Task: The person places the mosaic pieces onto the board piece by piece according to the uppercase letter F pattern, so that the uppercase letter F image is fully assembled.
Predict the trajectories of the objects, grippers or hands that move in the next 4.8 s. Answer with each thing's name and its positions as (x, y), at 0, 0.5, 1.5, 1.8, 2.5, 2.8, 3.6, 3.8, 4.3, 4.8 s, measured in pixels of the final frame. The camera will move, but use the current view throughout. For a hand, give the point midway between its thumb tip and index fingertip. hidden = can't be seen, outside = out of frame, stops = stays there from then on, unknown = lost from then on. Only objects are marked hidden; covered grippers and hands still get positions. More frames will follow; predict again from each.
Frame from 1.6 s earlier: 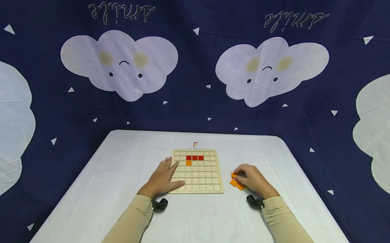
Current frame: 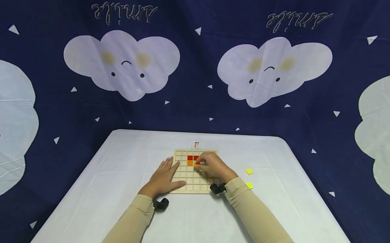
right hand: (197, 165) (191, 168) (190, 169) (191, 169) (225, 168) (239, 173) (236, 183) stops

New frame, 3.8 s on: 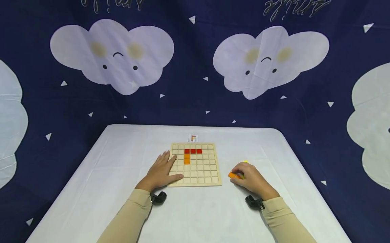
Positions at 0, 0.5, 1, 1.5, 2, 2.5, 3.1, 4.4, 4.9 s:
orange square tile: (232, 175) (231, 176) (232, 175) (232, 175) (232, 174) (225, 169) (209, 165) (186, 168) (186, 168)
right hand: (232, 176) (231, 176) (231, 176) (231, 176) (231, 175) (224, 170) (208, 165) (186, 168) (185, 168)

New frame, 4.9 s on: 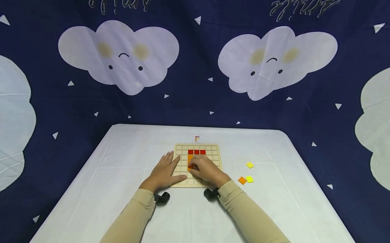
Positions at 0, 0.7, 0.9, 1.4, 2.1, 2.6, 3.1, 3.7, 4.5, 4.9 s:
orange square tile: (243, 180) (243, 180) (243, 180) (243, 180) (243, 180) (242, 180) (242, 180) (241, 180) (230, 172) (223, 168)
right hand: (189, 169) (190, 169) (194, 167) (219, 164) (246, 168) (242, 178) (242, 181) (241, 180) (230, 172) (223, 168)

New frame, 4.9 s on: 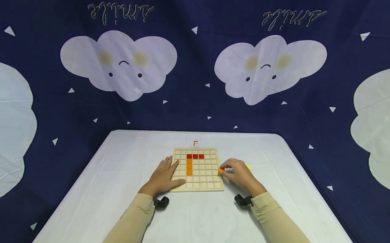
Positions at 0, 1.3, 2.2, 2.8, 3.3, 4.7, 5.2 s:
orange square tile: (221, 171) (198, 174) (189, 179) stops
right hand: (221, 171) (197, 174) (188, 180) (198, 174) (224, 169) (249, 184) (247, 182)

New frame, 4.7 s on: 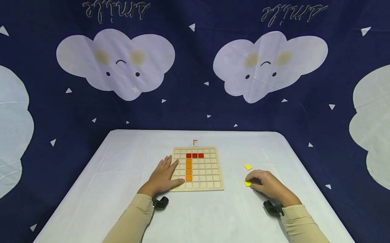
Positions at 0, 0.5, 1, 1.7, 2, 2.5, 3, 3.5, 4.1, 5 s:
yellow square tile: (247, 183) (246, 179) (238, 175) (214, 169) (206, 166) (196, 166) stops
right hand: (249, 184) (247, 181) (239, 176) (215, 169) (207, 167) (197, 166) (195, 167) (203, 165) (243, 163) (249, 167)

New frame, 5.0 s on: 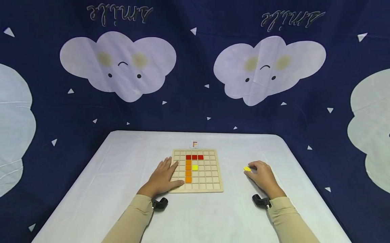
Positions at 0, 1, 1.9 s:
yellow square tile: (247, 169) (240, 167) (202, 169)
right hand: (248, 169) (241, 168) (203, 169)

